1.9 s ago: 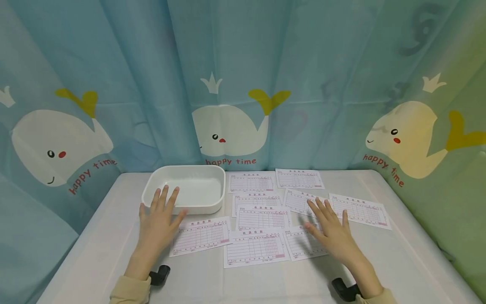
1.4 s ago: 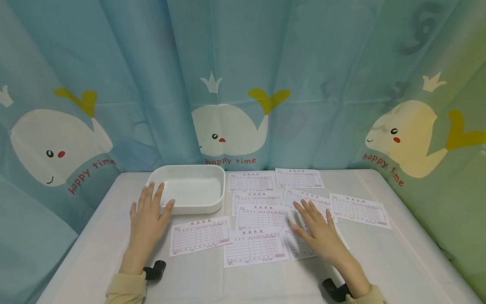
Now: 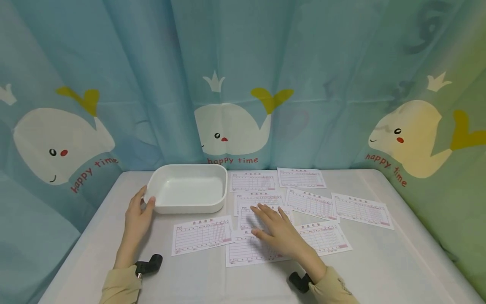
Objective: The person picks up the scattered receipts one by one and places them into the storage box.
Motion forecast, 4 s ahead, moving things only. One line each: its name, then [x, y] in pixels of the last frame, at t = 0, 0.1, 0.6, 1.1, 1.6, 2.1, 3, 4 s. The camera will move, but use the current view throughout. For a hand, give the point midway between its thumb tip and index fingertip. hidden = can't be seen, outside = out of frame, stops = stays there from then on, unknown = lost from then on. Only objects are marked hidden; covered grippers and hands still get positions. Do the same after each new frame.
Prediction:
white receipt with pink print: [203, 235] [203, 235] [203, 235] [203, 235] [203, 235] [203, 234] [202, 235] [209, 226]
right hand: [251, 220] [248, 219] [234, 220] [224, 219] [222, 222] [221, 223] [224, 221] [231, 209]

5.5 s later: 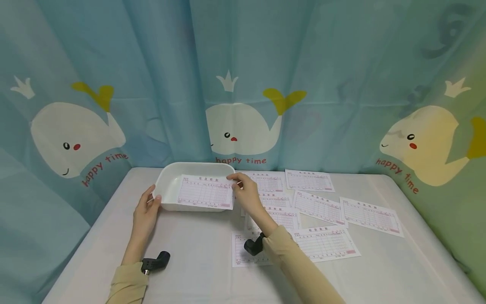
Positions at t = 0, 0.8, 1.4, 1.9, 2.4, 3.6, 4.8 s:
white receipt with pink print: [206, 192] [202, 184] [199, 187] [192, 193] stops
right hand: [230, 181] [221, 171] [216, 173] [218, 176] [221, 175] [240, 199] [270, 231]

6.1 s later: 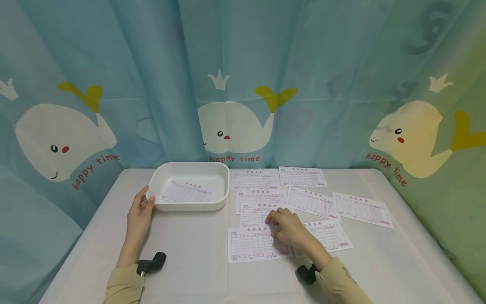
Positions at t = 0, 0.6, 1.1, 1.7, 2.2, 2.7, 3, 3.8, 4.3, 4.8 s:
white receipt with pink print: [260, 243] [259, 242] [254, 241] [253, 235] [250, 226] [245, 218] [239, 214] [211, 200] [194, 192] [190, 186]
right hand: [270, 231] [270, 229] [266, 219] [265, 215] [265, 209] [262, 202] [256, 198] [232, 184] [215, 178] [213, 173]

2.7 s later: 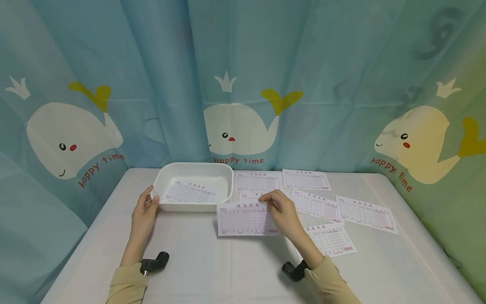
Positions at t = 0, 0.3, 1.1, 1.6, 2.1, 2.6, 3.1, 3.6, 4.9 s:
white receipt with pink print: [249, 220] [243, 215] [216, 201] [198, 192] [194, 187] [195, 188] [192, 190] [199, 194] [199, 194]
right hand: [265, 205] [260, 200] [236, 186] [219, 179] [217, 174] [210, 173] [211, 175] [217, 173] [246, 181]

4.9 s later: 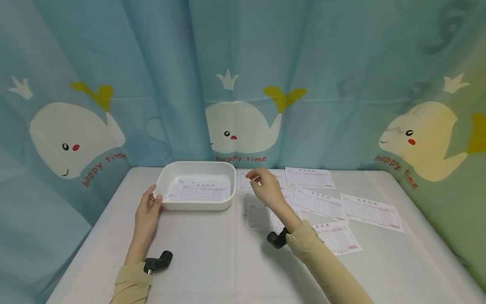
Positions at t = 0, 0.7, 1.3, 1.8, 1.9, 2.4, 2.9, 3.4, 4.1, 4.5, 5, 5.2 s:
white receipt with pink print: [270, 217] [270, 217] [270, 217] [270, 217] [270, 217] [275, 222] [275, 221] [275, 219] [276, 217] [276, 212] [275, 207] [274, 204]
right hand: [249, 179] [263, 196] [275, 204] [285, 206] [285, 207] [285, 209] [286, 209] [290, 205] [291, 202] [291, 199] [290, 192] [288, 189]

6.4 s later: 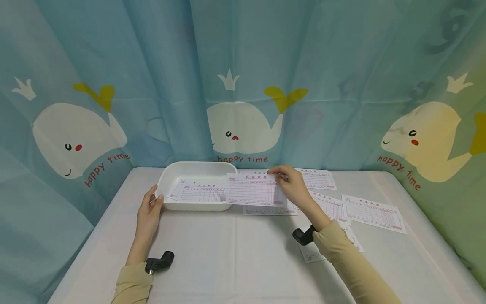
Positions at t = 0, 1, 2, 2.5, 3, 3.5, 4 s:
white receipt with pink print: [257, 190] [214, 181] [200, 185] [197, 188] stops
right hand: [274, 175] [234, 167] [216, 172] [211, 174] [211, 179] [213, 176] [225, 176]

